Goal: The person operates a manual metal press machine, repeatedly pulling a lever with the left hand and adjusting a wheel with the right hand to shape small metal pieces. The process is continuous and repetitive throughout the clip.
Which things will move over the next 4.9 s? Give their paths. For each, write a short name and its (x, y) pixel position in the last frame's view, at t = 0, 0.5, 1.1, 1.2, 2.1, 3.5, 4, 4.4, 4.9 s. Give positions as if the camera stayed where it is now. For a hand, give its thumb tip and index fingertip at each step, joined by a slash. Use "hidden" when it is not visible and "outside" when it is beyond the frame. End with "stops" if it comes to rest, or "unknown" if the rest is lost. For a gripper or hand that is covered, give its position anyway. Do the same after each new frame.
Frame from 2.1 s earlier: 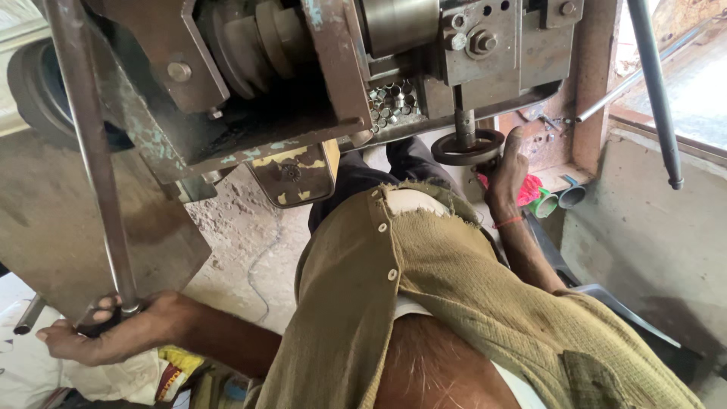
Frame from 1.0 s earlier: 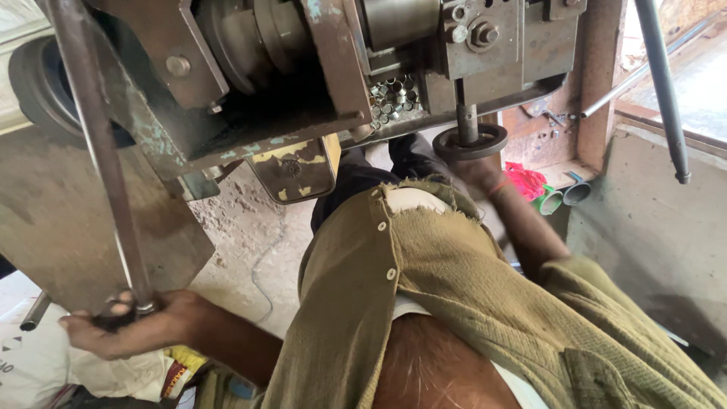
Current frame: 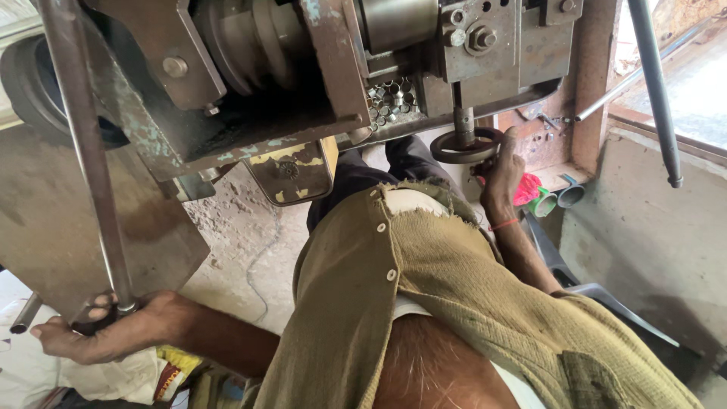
long steel lever with black knob: (92, 159) (95, 160) (93, 161) (99, 161) (96, 157) (108, 161) (94, 158) stops
left hand: (45, 340)/(38, 318) (50, 336)/(47, 317) (61, 338)/(52, 315) (64, 337)/(62, 314) (50, 338)/(35, 319) (97, 336)/(66, 318) (43, 338)/(41, 315) (47, 336)/(39, 318) (48, 336)/(50, 314)
right hand: (516, 140)/(485, 148) (505, 138)/(479, 155) (458, 179)/(445, 173) (458, 166)/(445, 160) (494, 142)/(476, 157) (453, 152)/(442, 145) (463, 150)/(455, 149) (524, 131)/(485, 137) (482, 143)/(462, 160)

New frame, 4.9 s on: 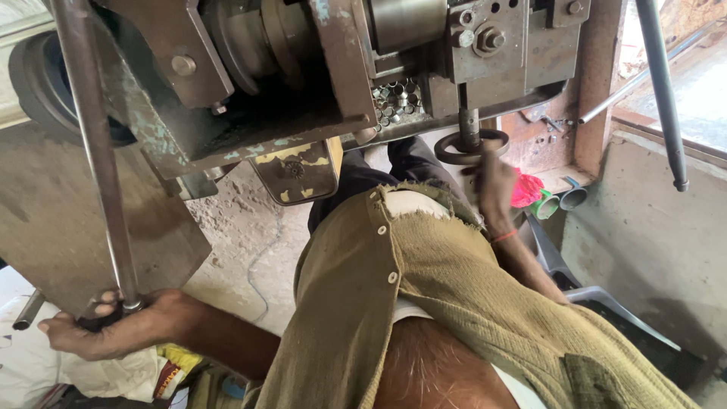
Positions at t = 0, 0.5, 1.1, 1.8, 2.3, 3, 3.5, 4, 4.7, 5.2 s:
left hand: (51, 334)/(53, 312) (49, 335)/(61, 315) (50, 332)/(47, 313) (51, 337)/(43, 316) (51, 335)/(58, 314) (67, 341)/(66, 314) (44, 338)/(52, 315) (53, 337)/(41, 320) (50, 337)/(58, 317) (77, 335)/(78, 312)
right hand: (484, 145)/(465, 161) (466, 172)/(455, 167) (475, 160)/(464, 150) (525, 129)/(483, 138) (437, 160)/(432, 166) (456, 151)/(445, 147) (452, 155)/(448, 151) (524, 131)/(486, 144) (464, 148)/(457, 150) (460, 151)/(442, 143)

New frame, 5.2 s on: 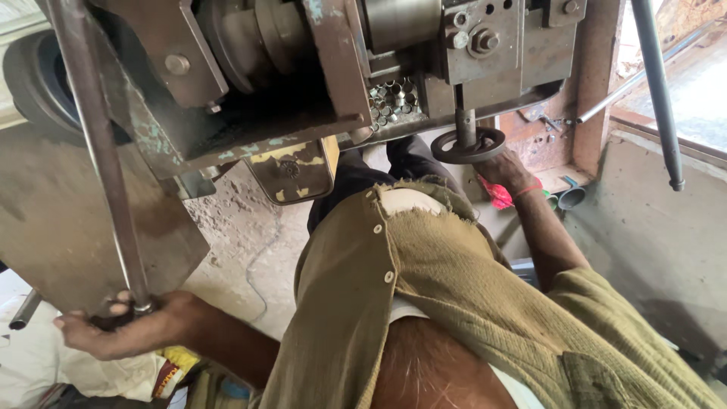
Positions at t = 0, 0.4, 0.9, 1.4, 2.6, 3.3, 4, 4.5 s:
left hand: (73, 331)/(74, 308) (49, 330)/(39, 310) (50, 334)/(35, 316) (49, 333)/(46, 308) (53, 332)/(40, 308) (44, 336)/(35, 315) (46, 329)/(33, 311) (61, 338)/(55, 314)
right hand: (459, 149)/(441, 141) (478, 154)/(468, 147) (525, 137)/(489, 139) (504, 143)/(477, 164) (474, 159)/(466, 154) (522, 128)/(482, 136) (488, 150)/(476, 144) (455, 154)/(448, 146)

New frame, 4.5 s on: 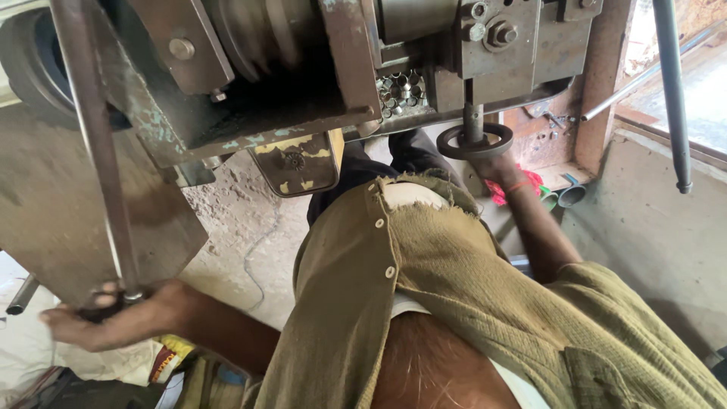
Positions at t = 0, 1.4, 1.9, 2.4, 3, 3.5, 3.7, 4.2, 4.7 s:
left hand: (59, 330)/(53, 306) (53, 323)/(41, 300) (50, 328)/(38, 301) (43, 323)/(33, 298) (43, 328)/(30, 307) (54, 326)/(39, 304) (48, 330)/(39, 300) (50, 324)/(52, 297) (44, 321)/(45, 298)
right hand: (459, 153)/(451, 145) (476, 143)/(462, 162) (464, 173)/(452, 170) (455, 163)/(450, 161) (528, 137)/(492, 139) (526, 134)/(490, 150) (444, 155)/(438, 162) (446, 168)/(438, 156) (471, 162)/(468, 152)

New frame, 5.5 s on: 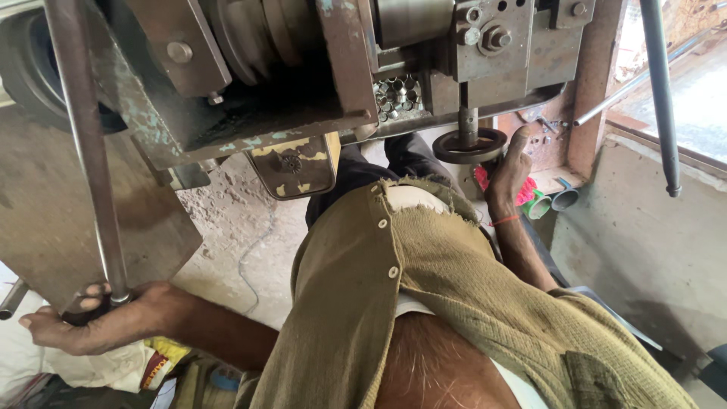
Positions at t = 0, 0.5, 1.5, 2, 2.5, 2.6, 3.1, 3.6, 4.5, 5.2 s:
right hand: (525, 129)/(485, 139) (434, 158)/(430, 153) (472, 154)/(465, 141) (520, 134)/(487, 136) (518, 131)/(486, 144) (476, 145)/(459, 160) (460, 171)/(448, 165) (448, 166)/(444, 156) (521, 123)/(481, 132) (484, 153)/(473, 153)

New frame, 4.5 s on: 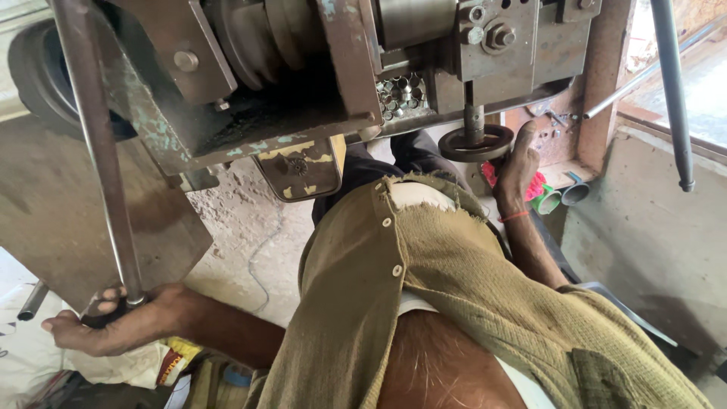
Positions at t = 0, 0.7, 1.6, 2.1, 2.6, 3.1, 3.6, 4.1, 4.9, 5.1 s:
left hand: (57, 336)/(49, 317) (55, 328)/(52, 308) (54, 331)/(46, 311) (62, 332)/(54, 309) (61, 332)/(58, 306) (58, 329)/(72, 314) (57, 329)/(45, 313) (59, 335)/(44, 314) (56, 325)/(43, 307) (54, 325)/(51, 306)
right hand: (531, 124)/(489, 133) (493, 155)/(481, 154) (455, 157)/(458, 148) (533, 127)/(494, 135) (435, 160)/(439, 160) (455, 164)/(442, 147) (477, 157)/(466, 149) (525, 142)/(492, 145) (462, 152)/(461, 149) (485, 166)/(474, 162)

